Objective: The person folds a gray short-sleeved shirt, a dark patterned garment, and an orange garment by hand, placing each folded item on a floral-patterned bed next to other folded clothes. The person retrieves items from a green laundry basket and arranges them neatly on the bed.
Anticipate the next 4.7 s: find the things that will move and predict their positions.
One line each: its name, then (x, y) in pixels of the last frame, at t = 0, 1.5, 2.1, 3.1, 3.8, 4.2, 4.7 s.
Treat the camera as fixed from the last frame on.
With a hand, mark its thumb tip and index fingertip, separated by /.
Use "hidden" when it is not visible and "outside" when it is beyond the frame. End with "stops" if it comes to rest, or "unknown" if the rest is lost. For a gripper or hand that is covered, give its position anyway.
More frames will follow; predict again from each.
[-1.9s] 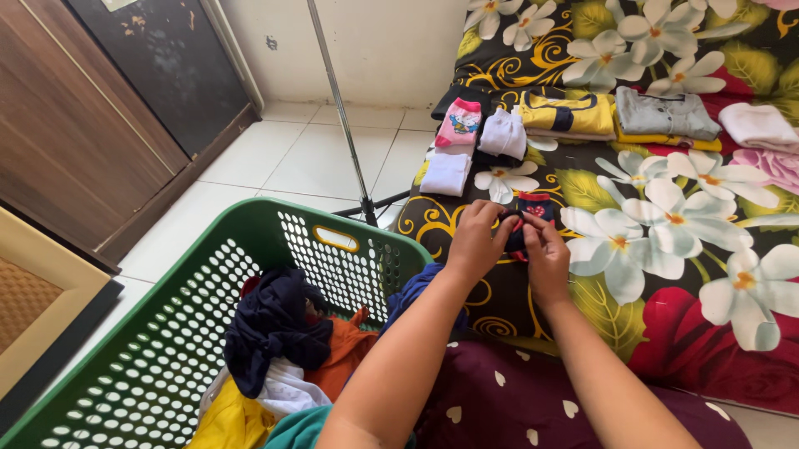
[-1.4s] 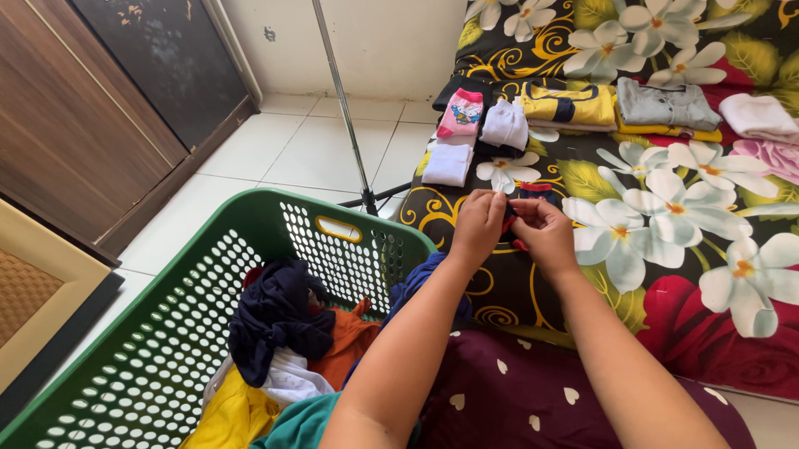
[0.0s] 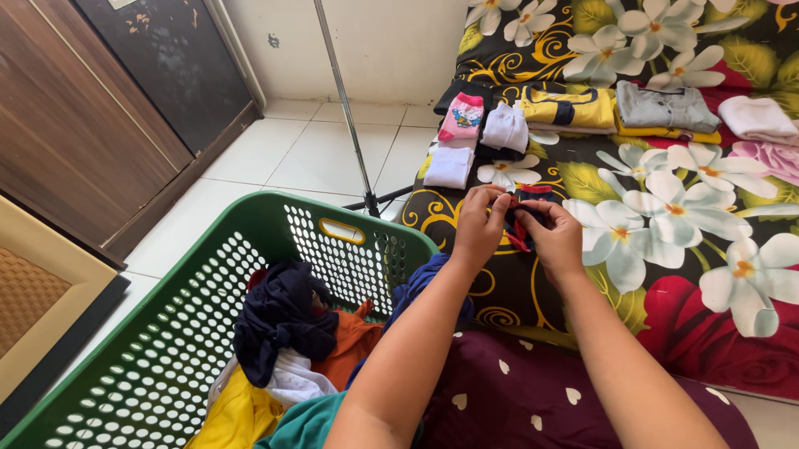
navy sock with red trim: (517, 224) (552, 228) (542, 226) (542, 232) (538, 233) (542, 229) (532, 232)
left hand: (507, 196)/(502, 198) (549, 245)/(541, 230) (531, 219)/(524, 215) (542, 250)/(531, 241) (530, 227)/(529, 217) (516, 209)/(515, 202) (525, 215)/(525, 207)
right hand: (518, 214)/(522, 204) (555, 233)/(565, 226) (544, 239)/(552, 232) (551, 233)/(551, 240) (550, 245)/(551, 233) (576, 234)/(582, 229) (523, 245)/(540, 226)

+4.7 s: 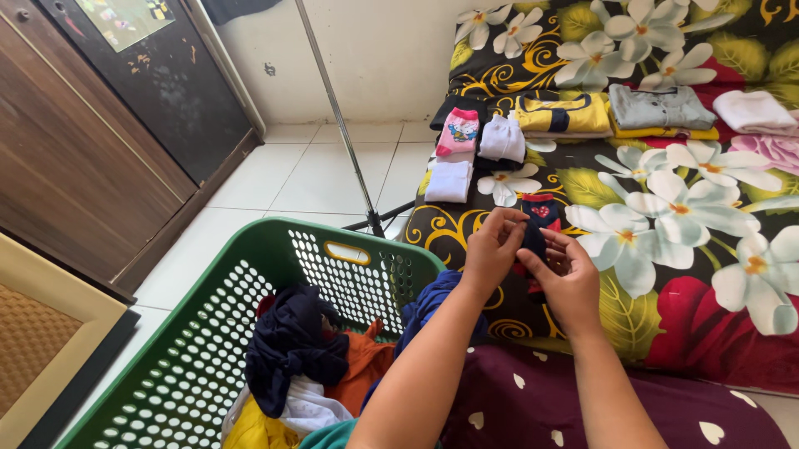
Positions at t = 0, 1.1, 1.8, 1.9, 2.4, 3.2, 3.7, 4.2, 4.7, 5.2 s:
navy sock with red trim: (533, 243) (530, 238) (530, 233) (535, 239) (553, 243) (542, 243) (529, 242) (535, 262) (544, 271) (534, 246)
left hand: (524, 227)/(524, 219) (510, 219)/(514, 219) (507, 232)/(519, 206) (529, 252)/(548, 226) (542, 241)/(542, 226) (528, 249)/(514, 246) (520, 244)/(527, 228) (533, 243)/(534, 228) (550, 250)/(543, 241) (517, 217)/(516, 219)
right hand: (525, 257)/(540, 237) (545, 256)/(538, 246) (541, 251)/(546, 244) (546, 245)/(548, 242) (561, 243)/(560, 234) (553, 261)/(562, 259) (536, 249)/(544, 239) (544, 253)/(549, 252) (544, 260)/(550, 254) (546, 262)/(546, 257)

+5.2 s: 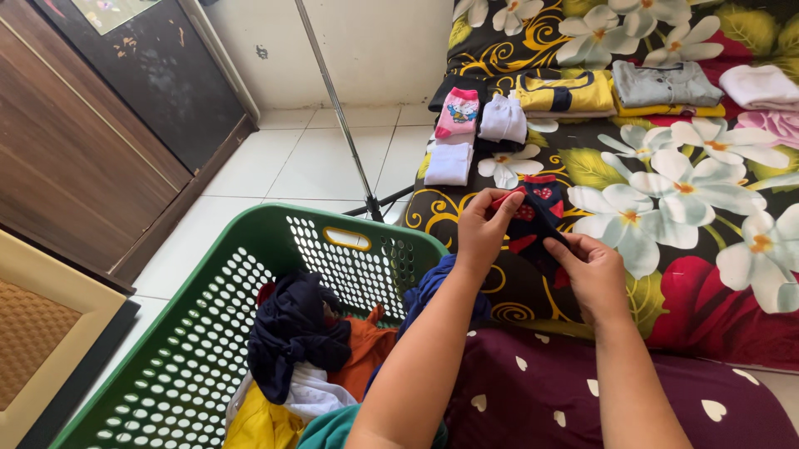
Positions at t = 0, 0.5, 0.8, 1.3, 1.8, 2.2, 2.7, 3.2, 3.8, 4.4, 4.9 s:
navy sock with red trim: (536, 226) (531, 231) (501, 215) (496, 181) (522, 203) (521, 207) (535, 210) (538, 205) (535, 202) (511, 206) (504, 205)
navy sock with red trim: (544, 195) (544, 195) (544, 195) (544, 195) (544, 195) (544, 195) (553, 200) (547, 197) (543, 195) (517, 205) (511, 205)
left hand: (518, 197)/(517, 199) (515, 209)/(497, 185) (493, 188)/(486, 174) (495, 172)/(485, 170) (508, 202)/(493, 198) (517, 198)/(511, 196) (539, 218)/(531, 197) (537, 219)/(521, 200) (520, 201)/(504, 191) (481, 198)/(471, 190) (481, 197)/(475, 190)
right hand: (548, 242)/(548, 236) (540, 247)/(548, 240) (562, 226)/(568, 224) (530, 223)/(534, 199) (533, 221)/(540, 200) (530, 226)/(544, 198) (550, 185)/(544, 194) (543, 186)/(551, 181) (550, 186)/(565, 177) (541, 197)/(554, 179) (507, 234)/(507, 199)

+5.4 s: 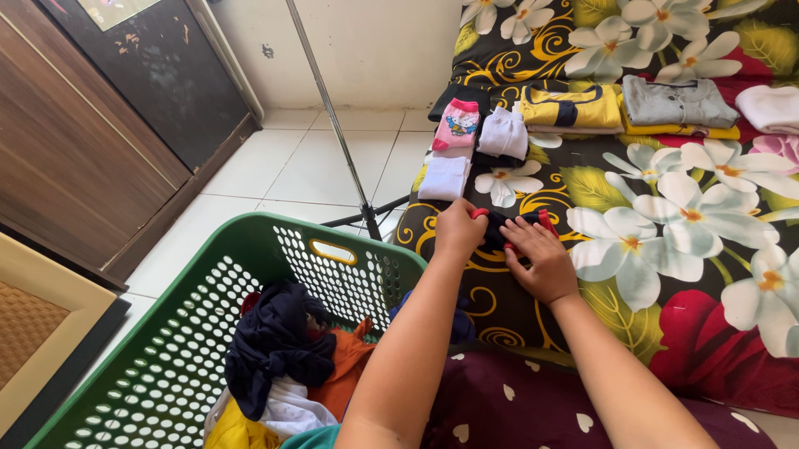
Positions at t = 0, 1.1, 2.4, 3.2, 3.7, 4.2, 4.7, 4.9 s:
navy sock with red trim: (499, 229) (496, 230) (498, 226) (494, 229) (476, 228) (482, 233) (481, 229) (485, 227)
navy sock with red trim: (503, 233) (500, 234) (502, 230) (498, 233) (479, 233) (484, 237) stops
left hand: (482, 218)/(476, 216) (474, 217)/(462, 211) (472, 206)/(480, 198) (469, 207)/(466, 196) (452, 196)/(447, 186) (465, 203)/(455, 192) (481, 223)/(457, 219) (490, 223)/(468, 220)
right hand: (508, 249)/(503, 228) (509, 249)/(500, 234) (512, 245)/(508, 231) (505, 256)/(499, 237) (483, 230)/(487, 232) (484, 249)/(484, 224) stops

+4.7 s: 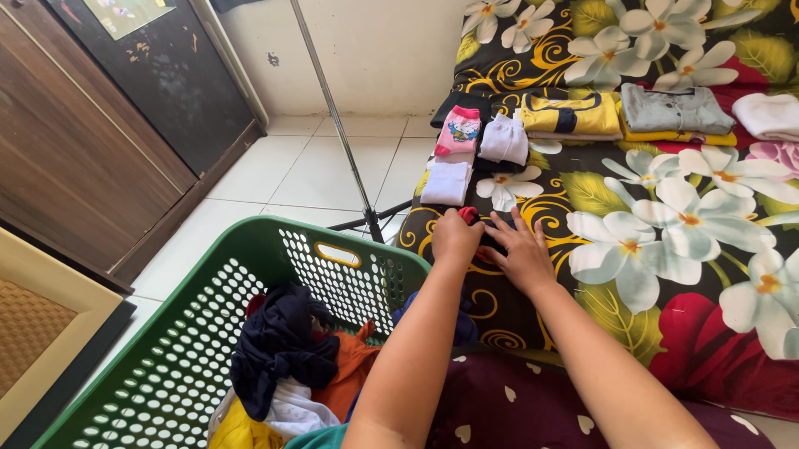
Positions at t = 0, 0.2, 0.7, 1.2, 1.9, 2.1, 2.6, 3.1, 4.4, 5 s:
navy sock with red trim: (482, 232) (486, 231) (496, 231) (498, 234) (510, 230) (512, 230) (514, 228) (516, 228) (445, 180) (449, 167)
navy sock with red trim: (486, 237) (490, 236) (500, 236) (502, 239) (516, 233) (517, 233) (516, 232) (520, 232) (449, 184) (452, 171)
left hand: (482, 226)/(458, 222) (491, 227)/(469, 223) (501, 234)/(481, 228) (499, 238)/(484, 231) (513, 231)/(488, 223) (515, 229)/(489, 224) (508, 230)/(497, 227) (513, 218)/(493, 203) (424, 159)/(425, 173) (437, 152)/(433, 163)
right hand: (483, 252)/(483, 225) (482, 253)/(488, 225) (483, 253)/(493, 224) (483, 257)/(493, 219) (514, 233)/(530, 224) (516, 229)/(528, 233) (516, 204)/(519, 230) (526, 215)/(519, 207) (474, 177)/(477, 171) (456, 198)/(459, 167)

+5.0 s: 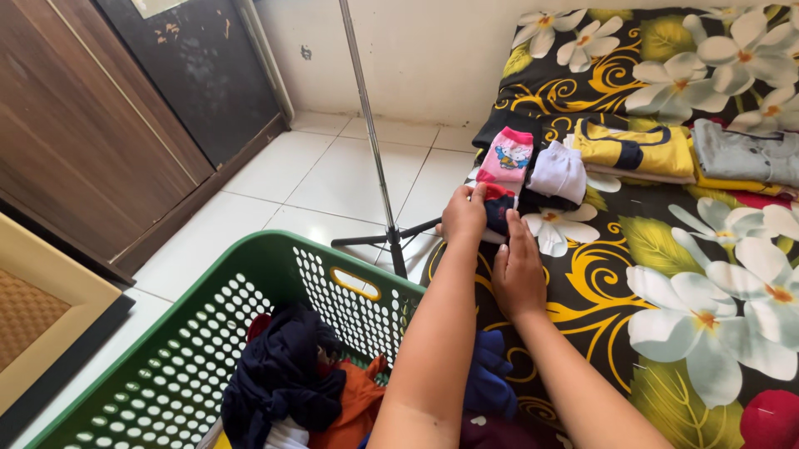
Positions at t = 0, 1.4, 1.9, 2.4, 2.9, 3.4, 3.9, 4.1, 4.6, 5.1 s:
dark navy garment: (280, 374) (280, 374) (280, 374) (280, 374) (304, 360) (285, 352) (270, 368) (269, 367) (267, 380) (245, 406)
left hand: (482, 185)/(475, 196) (500, 220)/(503, 203) (479, 252)/(476, 219) (317, 348)/(312, 332) (307, 421)/(271, 367) (263, 399)/(239, 361) (296, 389)/(283, 369) (284, 372)/(269, 367) (252, 377)/(241, 364) (329, 410)/(327, 385)
right hand: (504, 247)/(512, 212) (501, 249)/(511, 224) (484, 259)/(489, 221) (327, 352)/(301, 304) (352, 346)/(337, 299) (352, 341)/(341, 299) stops

